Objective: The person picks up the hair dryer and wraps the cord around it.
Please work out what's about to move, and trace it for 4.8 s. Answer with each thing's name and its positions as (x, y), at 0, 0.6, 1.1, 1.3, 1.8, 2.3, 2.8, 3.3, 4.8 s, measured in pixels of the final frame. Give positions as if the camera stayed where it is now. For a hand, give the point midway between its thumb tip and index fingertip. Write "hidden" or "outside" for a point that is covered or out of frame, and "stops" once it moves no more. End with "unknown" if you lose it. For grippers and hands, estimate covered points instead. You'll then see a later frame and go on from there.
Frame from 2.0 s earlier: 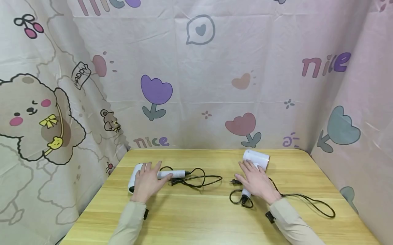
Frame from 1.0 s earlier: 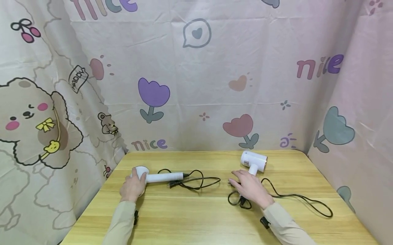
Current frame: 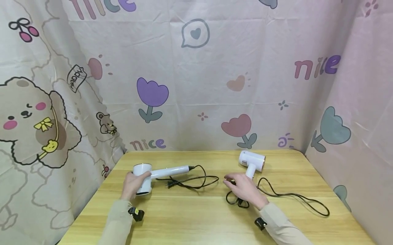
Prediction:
white long-handled hair dryer with black cord: (158, 174) (172, 158) (174, 150) (179, 154) (183, 158) (182, 162) (183, 164) (183, 158) (186, 165)
left hand: (139, 175) (152, 159) (153, 155) (158, 156) (164, 157) (162, 156) (162, 157) (161, 158) (167, 162)
right hand: (220, 181) (207, 168) (209, 140) (204, 153) (208, 161) (209, 161) (204, 164) (212, 149) (210, 159)

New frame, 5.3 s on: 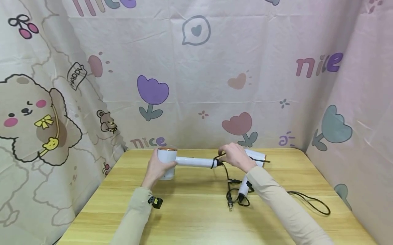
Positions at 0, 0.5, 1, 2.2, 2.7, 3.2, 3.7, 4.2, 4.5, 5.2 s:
white long-handled hair dryer with black cord: (185, 161) (184, 155) (183, 152) (179, 150) (186, 159) (189, 163) (190, 160) (185, 151) (183, 147) (182, 146)
right hand: (215, 159) (217, 155) (209, 147) (215, 161) (221, 151) (218, 146) (219, 147) (216, 144) (214, 144) (210, 149)

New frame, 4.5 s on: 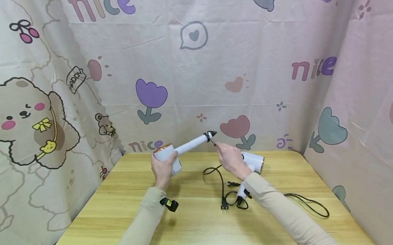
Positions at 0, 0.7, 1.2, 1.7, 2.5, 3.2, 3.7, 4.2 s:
white long-handled hair dryer with black cord: (181, 150) (180, 148) (177, 148) (185, 153) (190, 166) (186, 156) (182, 151) (178, 148)
left hand: (163, 151) (162, 152) (161, 152) (169, 157) (173, 164) (166, 156) (163, 153) (161, 153)
right hand: (212, 146) (208, 151) (213, 157) (217, 149) (216, 140) (214, 144) (212, 147) (211, 152)

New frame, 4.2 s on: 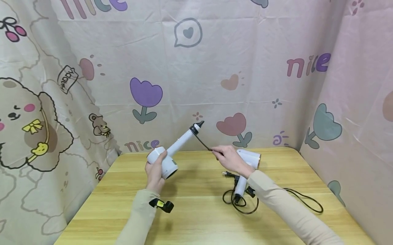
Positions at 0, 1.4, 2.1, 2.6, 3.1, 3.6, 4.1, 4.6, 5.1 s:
white long-handled hair dryer with black cord: (174, 148) (188, 164) (184, 156) (180, 151) (177, 147) (179, 147) (185, 153) (187, 163) (189, 167)
left hand: (157, 153) (170, 163) (166, 156) (161, 153) (159, 154) (164, 155) (170, 159) (172, 166) (173, 164)
right hand: (207, 151) (215, 140) (212, 142) (213, 148) (208, 150) (216, 148) (222, 143) (219, 132) (213, 132)

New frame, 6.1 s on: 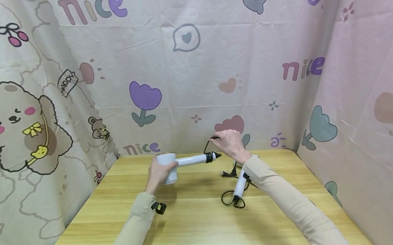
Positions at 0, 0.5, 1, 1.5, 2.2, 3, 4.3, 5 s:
white long-handled hair dryer with black cord: (183, 162) (177, 154) (177, 151) (175, 148) (175, 148) (173, 148) (191, 168) (189, 164)
left hand: (163, 161) (158, 156) (158, 156) (159, 156) (159, 156) (156, 158) (176, 167) (171, 161)
right hand: (207, 140) (205, 145) (204, 147) (208, 145) (213, 150) (211, 157) (217, 140) (210, 145)

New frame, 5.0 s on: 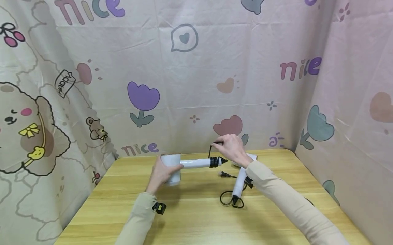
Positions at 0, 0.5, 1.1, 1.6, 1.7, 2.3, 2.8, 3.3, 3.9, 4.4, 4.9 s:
white long-handled hair dryer with black cord: (187, 164) (182, 154) (180, 152) (180, 151) (180, 152) (183, 156) (186, 164) (188, 170) (190, 172) (183, 165) (179, 152)
left hand: (170, 161) (163, 156) (161, 158) (165, 160) (165, 159) (168, 163) (172, 168) (173, 168) (172, 168) (164, 163) (160, 155)
right hand: (208, 145) (207, 146) (204, 150) (210, 152) (212, 152) (223, 155) (225, 148) (220, 143) (213, 144) (209, 148) (209, 151)

